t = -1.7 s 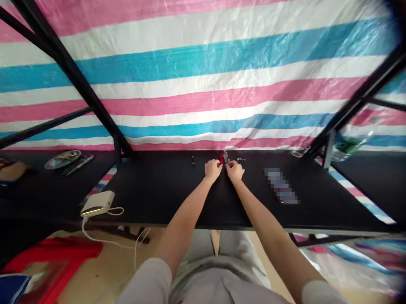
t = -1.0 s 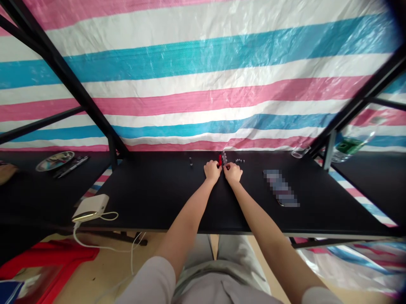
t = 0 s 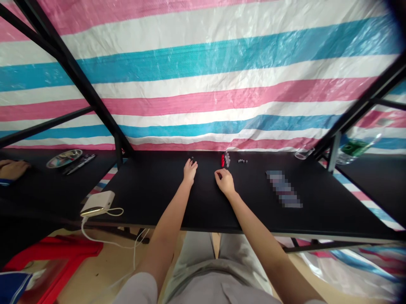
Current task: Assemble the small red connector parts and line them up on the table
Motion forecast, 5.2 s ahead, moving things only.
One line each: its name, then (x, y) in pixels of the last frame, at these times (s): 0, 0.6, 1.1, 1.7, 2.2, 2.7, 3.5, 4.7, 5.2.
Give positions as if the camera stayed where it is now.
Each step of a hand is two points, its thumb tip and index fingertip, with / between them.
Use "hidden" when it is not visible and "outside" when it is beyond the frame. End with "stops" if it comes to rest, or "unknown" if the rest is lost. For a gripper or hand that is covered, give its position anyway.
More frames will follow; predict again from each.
black connector sleeve: (192, 160) (204, 168) (208, 170) (209, 170) (207, 170) (207, 171) hidden (213, 169) (214, 169)
left hand: (199, 163)/(192, 157) (206, 169)/(205, 167) (211, 173)/(211, 171) (210, 172)/(210, 170) (207, 170)/(207, 170) (208, 170)/(206, 172) (224, 168)/(223, 168) (216, 171)/(215, 169) (215, 171)/(216, 168)
right hand: (218, 173)/(215, 173) (216, 173)/(214, 173) (217, 173)/(215, 175) (216, 174)/(214, 173) (215, 175)/(214, 173) (214, 176)/(213, 174) (229, 169)/(230, 170) (224, 172)/(225, 174) (224, 173)/(224, 175)

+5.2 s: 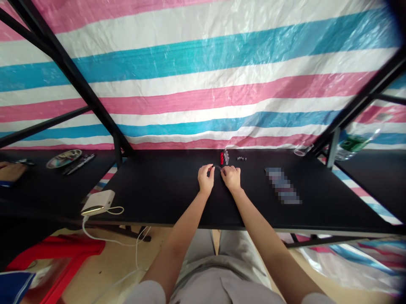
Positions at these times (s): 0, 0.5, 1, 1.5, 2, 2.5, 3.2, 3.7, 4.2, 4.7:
black connector sleeve: (213, 167) (216, 170) (211, 169) (213, 169) (209, 168) (191, 161) stops
left hand: (214, 169)/(214, 166) (218, 171)/(218, 170) (213, 169)/(211, 168) (216, 171)/(215, 171) (212, 168)/(210, 168) (194, 164)/(192, 166) (195, 164)/(194, 163) (196, 164)/(194, 164) (218, 169)/(220, 161) (221, 163)/(222, 164)
right hand: (222, 170)/(223, 173) (222, 170)/(220, 169) (218, 172)/(218, 171) (218, 172)/(216, 171) (221, 171)/(219, 168) (221, 172)/(219, 170) (221, 171)/(219, 170) (223, 171)/(220, 169) (227, 170)/(225, 166) (226, 169)/(224, 164)

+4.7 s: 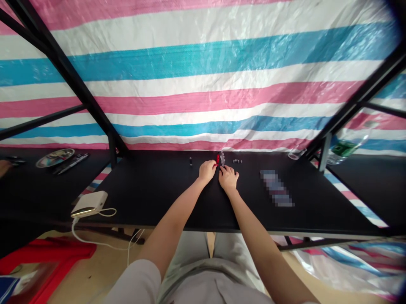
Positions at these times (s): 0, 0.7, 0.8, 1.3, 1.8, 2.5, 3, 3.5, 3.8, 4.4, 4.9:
red connector sleeve: (218, 160) (202, 166) (201, 165) (204, 166) (203, 164) (206, 166) (205, 170) (201, 168) (199, 164) (192, 162) (192, 162)
left hand: (216, 166)/(217, 166) (200, 167)/(199, 166) (200, 167)/(198, 165) (202, 166)/(200, 165) (202, 165)/(199, 164) (205, 167)/(203, 164) (204, 167)/(202, 166) (195, 170)/(194, 166) (184, 175)/(185, 173) (184, 177)/(186, 174) (184, 178)/(186, 175)
right hand: (221, 171)/(220, 167) (219, 164)/(219, 162) (218, 162)/(218, 161) (219, 166)/(218, 166) (220, 166)/(220, 165) (221, 166)/(220, 165) (210, 170)/(210, 169) (200, 173)/(202, 172) (199, 168)/(200, 168) (192, 166)/(194, 167) (191, 166)/(194, 165)

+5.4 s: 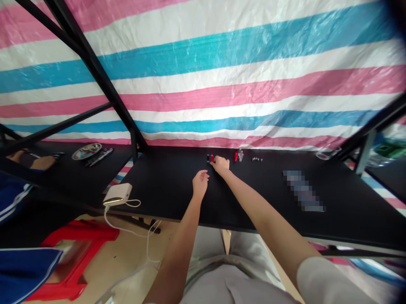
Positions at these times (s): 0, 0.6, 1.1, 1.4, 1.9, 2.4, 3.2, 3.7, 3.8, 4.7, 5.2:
red connector sleeve: hidden hidden (237, 155) (234, 162) (232, 161) (230, 159) (229, 164) (229, 165) (229, 164) (218, 159) (219, 158)
left hand: (206, 174)/(208, 172) (234, 173)/(234, 162) (236, 161)/(237, 159) (233, 161)/(234, 160) (231, 161)/(230, 159) (228, 160)/(227, 158) (225, 163)/(227, 160) (227, 165)/(229, 161) (225, 166)/(227, 160) (212, 171)/(215, 168) (213, 171)/(215, 168)
right hand: (212, 163)/(215, 162) (242, 167)/(240, 164) (239, 166)/(239, 160) (238, 166)/(239, 160) (243, 164)/(242, 163) (245, 162)/(243, 161) (235, 169)/(234, 165) (231, 169)/(230, 167) (229, 168)/(228, 166) (219, 163)/(219, 162) (218, 164)/(220, 162)

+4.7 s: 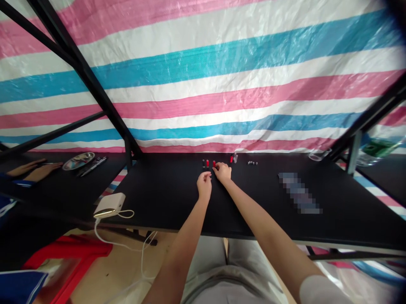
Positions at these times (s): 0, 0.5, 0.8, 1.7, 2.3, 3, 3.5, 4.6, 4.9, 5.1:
red connector sleeve: (232, 159) (232, 159) (232, 159) (231, 164) (230, 167) (220, 168) (226, 170) (223, 163) stops
gray connector insert: hidden hidden hidden hidden (236, 162) (227, 169) hidden hidden hidden hidden
left hand: (208, 176)/(211, 173) (208, 177)/(211, 174) (211, 177)/(214, 174) (235, 162)/(237, 156) (231, 167)/(231, 166) (218, 170)/(216, 169) (227, 176)/(224, 165) (214, 174)/(216, 170) stops
right hand: (214, 168)/(215, 168) (214, 169)/(215, 167) (224, 170)/(223, 169) (237, 166)/(234, 162) (236, 166)/(234, 161) (232, 173)/(229, 171) (231, 175)/(229, 169) (223, 167)/(224, 167) (229, 165)/(231, 164) (238, 155)/(240, 152)

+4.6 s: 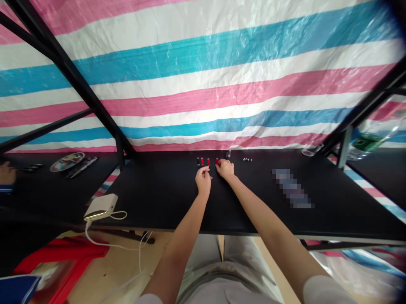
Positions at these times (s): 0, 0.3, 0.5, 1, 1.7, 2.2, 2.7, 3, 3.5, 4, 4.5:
black connector sleeve: (227, 155) (227, 155) (227, 155) (227, 159) (226, 164) (215, 173) (216, 171) (220, 172) (225, 164) stops
gray connector insert: (230, 155) (230, 155) (230, 155) hidden hidden (222, 174) (224, 172) (224, 172) hidden hidden hidden
left hand: (207, 172)/(209, 168) (206, 172)/(208, 169) (207, 172)/(209, 168) (207, 171)/(209, 168) (215, 175)/(218, 167) (216, 174)/(217, 171) (217, 173)/(216, 170) (219, 174)/(218, 171) (216, 172)/(216, 168) (213, 173)/(213, 169) (214, 171)/(216, 172)
right hand: (216, 165)/(218, 165) (222, 163)/(224, 162) (232, 153)/(234, 150) (224, 157)/(229, 153) (225, 167)/(227, 167) (223, 174)/(222, 174) (229, 173)/(227, 171) (228, 174)/(226, 171) (225, 168)/(226, 168) (223, 167)/(225, 165) (232, 171)/(230, 167)

